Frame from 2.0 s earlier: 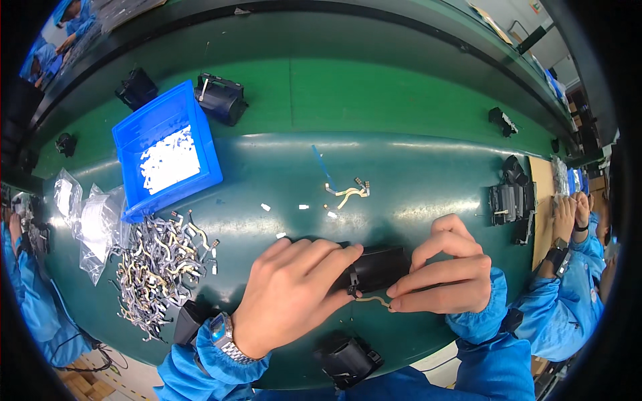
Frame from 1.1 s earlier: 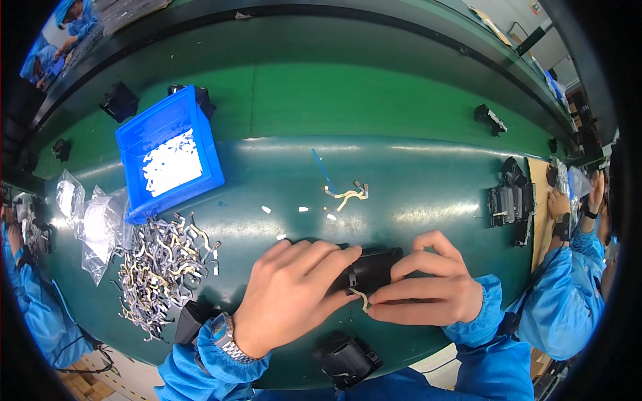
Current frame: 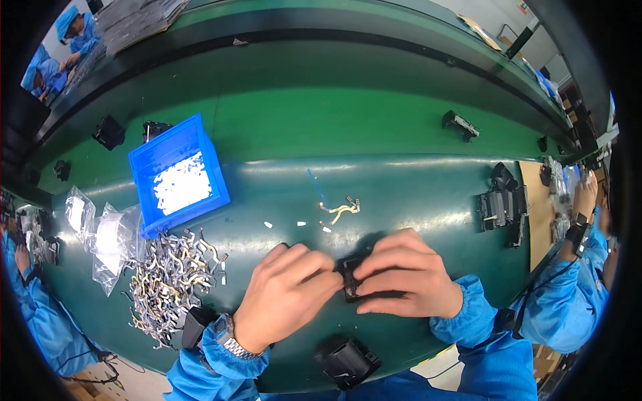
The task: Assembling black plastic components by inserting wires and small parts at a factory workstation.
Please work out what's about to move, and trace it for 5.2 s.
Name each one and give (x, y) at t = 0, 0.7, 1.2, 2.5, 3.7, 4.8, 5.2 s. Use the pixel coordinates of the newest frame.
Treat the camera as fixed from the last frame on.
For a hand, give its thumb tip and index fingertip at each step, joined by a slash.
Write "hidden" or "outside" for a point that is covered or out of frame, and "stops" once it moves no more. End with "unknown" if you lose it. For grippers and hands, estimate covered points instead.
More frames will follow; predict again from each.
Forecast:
black plastic housing: (363, 276) (369, 276) (360, 284) (348, 252) (339, 248) (394, 73) (394, 73)
black plastic housing: (460, 125) (460, 125) (460, 125) (460, 125) (460, 125) (460, 125) (379, 203)
left hand: (334, 289)/(334, 282) (323, 287)/(327, 281) (321, 284)/(323, 284) (346, 293)/(347, 280) (346, 290)/(346, 279) (350, 266)/(350, 242) (327, 260)/(325, 243)
right hand: (361, 310)/(362, 293) (365, 301)/(345, 259) (364, 306)/(339, 269) (363, 292)/(367, 284) (365, 289)/(362, 284) (330, 131)/(327, 78) (372, 193)/(370, 146)

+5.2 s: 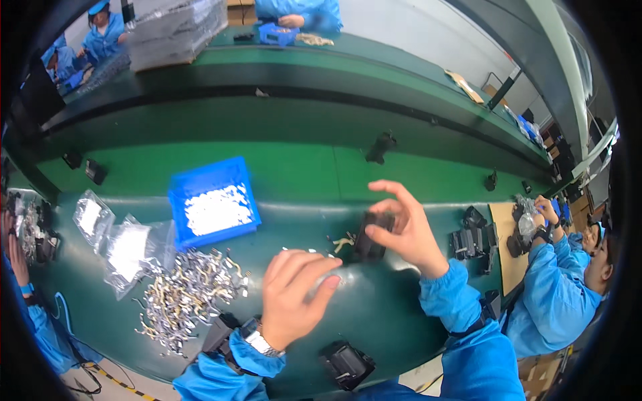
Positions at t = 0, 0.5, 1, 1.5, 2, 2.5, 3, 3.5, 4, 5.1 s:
black plastic housing: (373, 237) (366, 282) (358, 288) stops
thin ribbon cable: (343, 241) (343, 241) (343, 241) (343, 241) (359, 257) (376, 274) (359, 290) (359, 293) (359, 296) (361, 308)
left hand: (335, 277)/(334, 263) (317, 268)/(317, 261) (333, 238)/(343, 226) (325, 237)/(333, 225) (330, 251)/(335, 246) (346, 298)/(357, 288) (343, 291)/(349, 284) (353, 288)/(350, 260) (354, 293)/(351, 286) (344, 315)/(352, 271)
right hand: (368, 229)/(368, 193) (365, 281)/(369, 264) (377, 252)/(368, 250) (379, 247)/(368, 243) (374, 254)/(370, 253) (364, 286)/(366, 278) (358, 291)/(362, 284) (365, 290)/(370, 283) (364, 305)/(369, 295) (381, 316)/(379, 309)

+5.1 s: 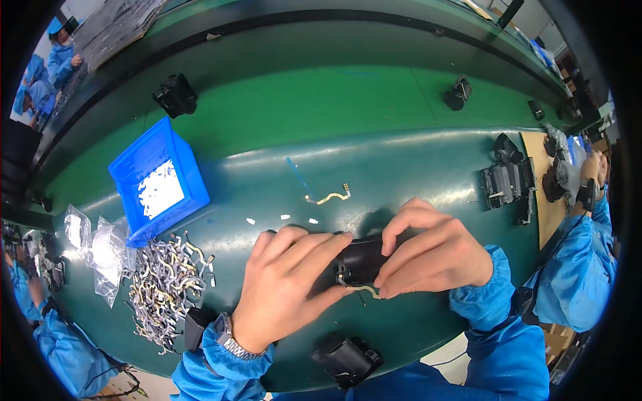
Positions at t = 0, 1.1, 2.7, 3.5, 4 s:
black plastic housing: (363, 261) (362, 260) (366, 268) (350, 239) (345, 236)
thin ribbon cable: (362, 289) (350, 283) hidden hidden hidden
left hand: (344, 293)/(347, 238) (344, 290)/(349, 238) (328, 267)/(328, 264) (345, 281)/(344, 267) (348, 277)/(343, 265)
right hand: (388, 300)/(386, 293) (372, 298)/(361, 294) (363, 292)/(337, 251) (368, 283)/(372, 271) (366, 278)/(367, 271)

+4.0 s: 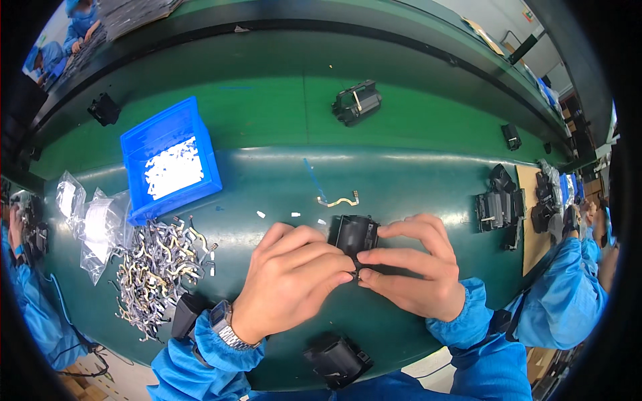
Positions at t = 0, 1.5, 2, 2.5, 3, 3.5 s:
black plastic housing: (354, 239) (329, 84) stops
left hand: (347, 280)/(345, 267) outside outside outside outside unknown
right hand: (364, 282)/(367, 276) (397, 200)/(428, 229) (401, 188)/(431, 210) (387, 183)/(421, 207) (381, 184)/(415, 206) (392, 189)/(425, 214)

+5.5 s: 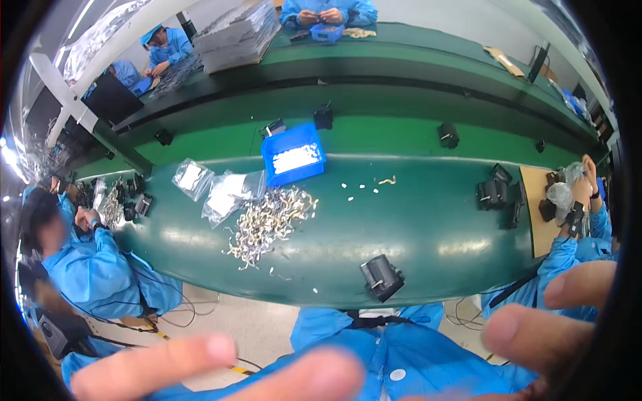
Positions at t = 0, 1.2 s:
left hand: outside (144, 340)/(79, 258)
right hand: outside (440, 296)/(431, 263)

